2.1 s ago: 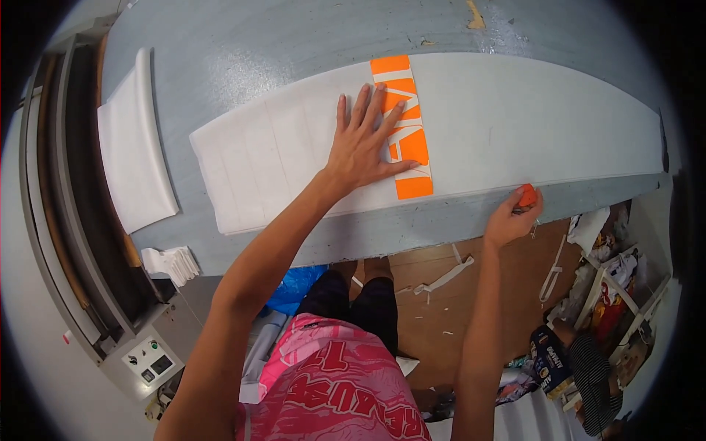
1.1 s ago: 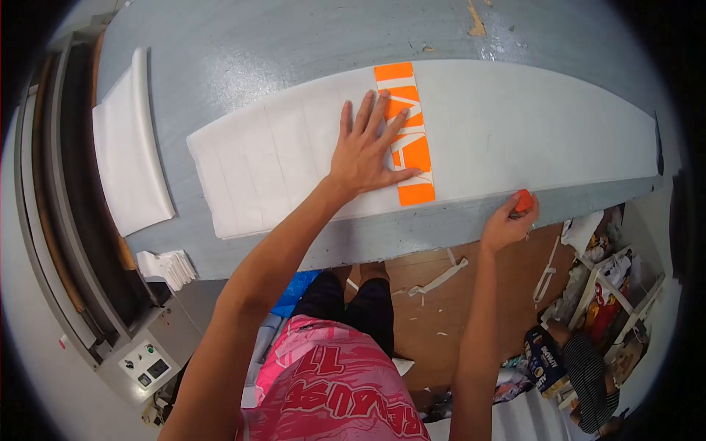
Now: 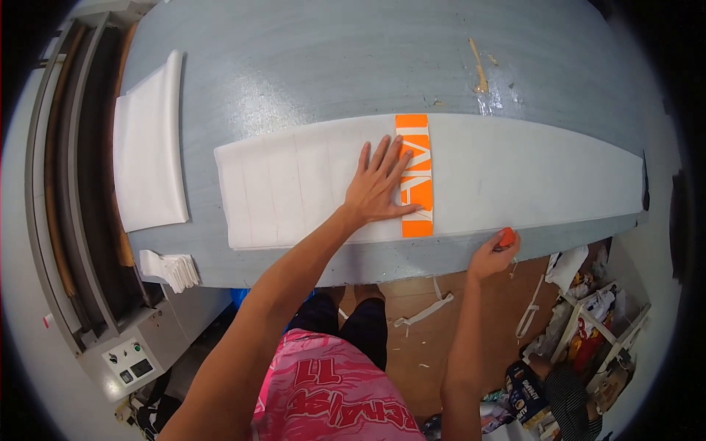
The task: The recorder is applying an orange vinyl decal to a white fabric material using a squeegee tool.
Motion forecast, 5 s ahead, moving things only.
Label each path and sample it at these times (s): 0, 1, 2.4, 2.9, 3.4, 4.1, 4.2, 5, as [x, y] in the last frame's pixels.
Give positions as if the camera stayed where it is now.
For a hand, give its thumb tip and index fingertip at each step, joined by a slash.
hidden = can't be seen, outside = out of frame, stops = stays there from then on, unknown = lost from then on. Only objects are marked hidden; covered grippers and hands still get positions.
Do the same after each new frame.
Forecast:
small orange tailor's chalk: [506, 237] [505, 234] [507, 235] [504, 235] [501, 223] [433, 119] [429, 119] [430, 140]
right hand: [502, 231]/[516, 232] [501, 228]/[515, 228] [500, 229]/[515, 228] [500, 229]/[514, 230] [494, 219]/[508, 214] [428, 125]/[433, 107] [426, 124]/[430, 107] [428, 145]/[427, 125]

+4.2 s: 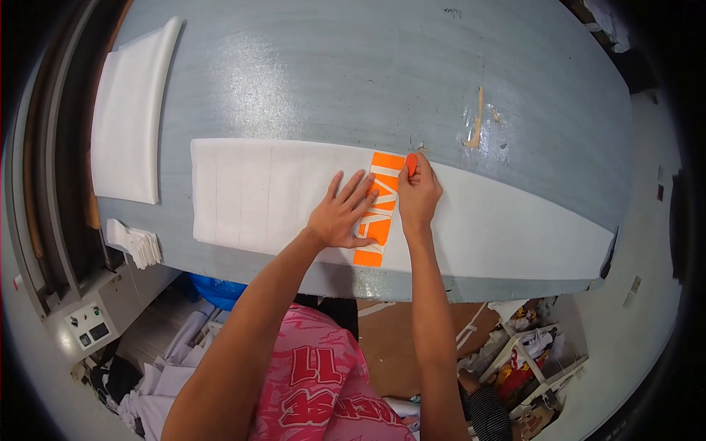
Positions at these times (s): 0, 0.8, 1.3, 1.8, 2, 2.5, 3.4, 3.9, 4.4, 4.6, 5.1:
orange and white lettered strip: [378, 209] [379, 209] [379, 208] [378, 208] [378, 208] [375, 206] [395, 210] stops
small orange tailor's chalk: [411, 164] [405, 184] [392, 231] [383, 287] [435, 283] [476, 278] [470, 273] stops
left hand: [376, 239]/[374, 191] [377, 240]/[374, 191] [375, 238]/[375, 187] [375, 237]/[375, 187] [374, 238]/[374, 186] [369, 237]/[375, 191] [391, 236]/[399, 193] unknown
right hand: [407, 168]/[416, 153] [402, 188]/[407, 170] [391, 234]/[396, 217] [381, 291]/[389, 275] [429, 284]/[438, 278] [472, 275]/[477, 279] [465, 270]/[469, 274] stops

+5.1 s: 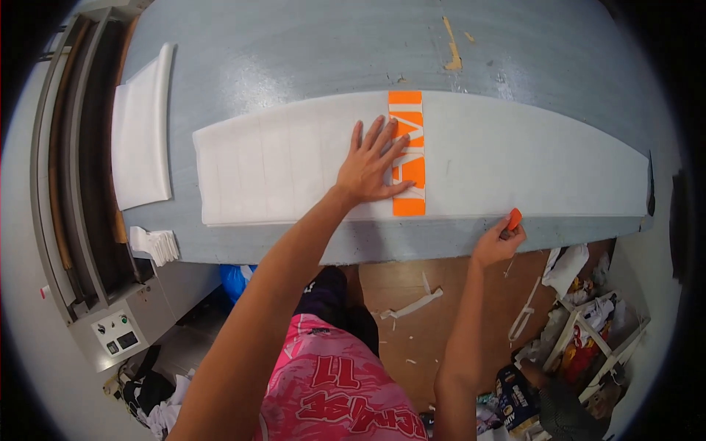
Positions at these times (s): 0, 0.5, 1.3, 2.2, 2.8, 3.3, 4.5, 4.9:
small orange tailor's chalk: [514, 219] [514, 219] [513, 219] [513, 220] [516, 221] [453, 123] [437, 102] [440, 104]
right hand: [508, 216]/[514, 221] [508, 216]/[513, 222] [507, 216]/[512, 221] [508, 217]/[513, 222] [511, 219]/[517, 223] [450, 130]/[460, 121] [434, 105]/[444, 100] [439, 105]/[447, 105]

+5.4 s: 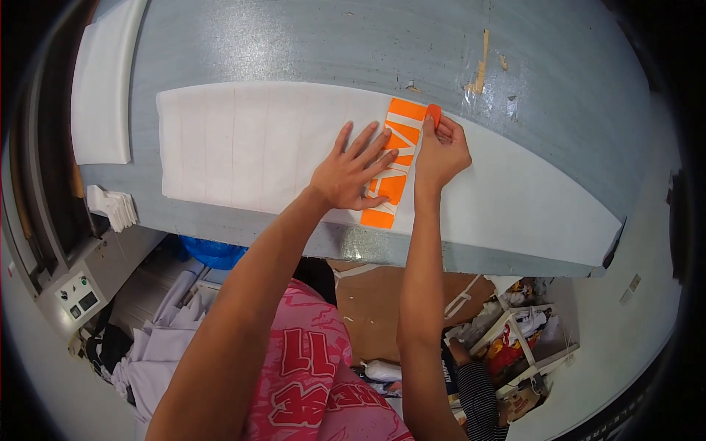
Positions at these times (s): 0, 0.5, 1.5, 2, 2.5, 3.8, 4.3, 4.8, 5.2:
orange and white lettered strip: [394, 163] [392, 162] [394, 161] [397, 161] [386, 159] [415, 165] stops
small orange tailor's chalk: [434, 116] [428, 127] [398, 227] [509, 261] [508, 253] stops
left hand: [388, 197]/[395, 151] [388, 196]/[394, 151] [387, 192]/[396, 147] [388, 191]/[402, 147] [381, 190]/[394, 143] [409, 195]/[416, 146] [411, 198]/[419, 146] stops
right hand: [429, 116]/[436, 116] [423, 128]/[430, 129] [393, 229]/[400, 230] [505, 253]/[510, 260] [508, 252]/[521, 267] [506, 247]/[515, 256] stops

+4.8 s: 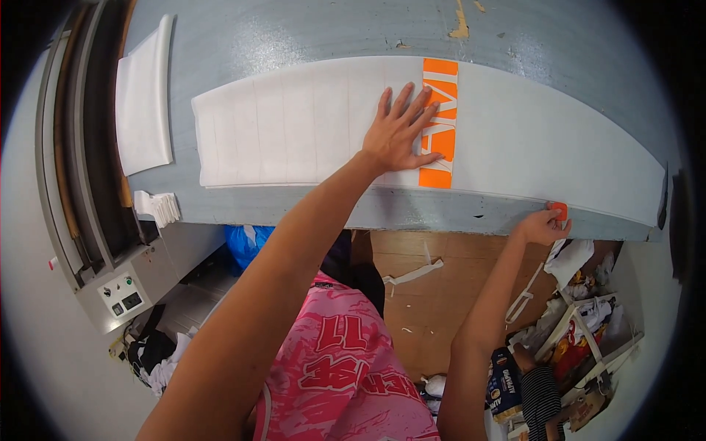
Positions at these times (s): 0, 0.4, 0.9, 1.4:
small orange tailor's chalk: [558, 211] [558, 210] [556, 209] [480, 96]
right hand: [559, 211]/[570, 220] [559, 211]/[571, 220] [557, 209]/[569, 216] [479, 99]/[491, 87]

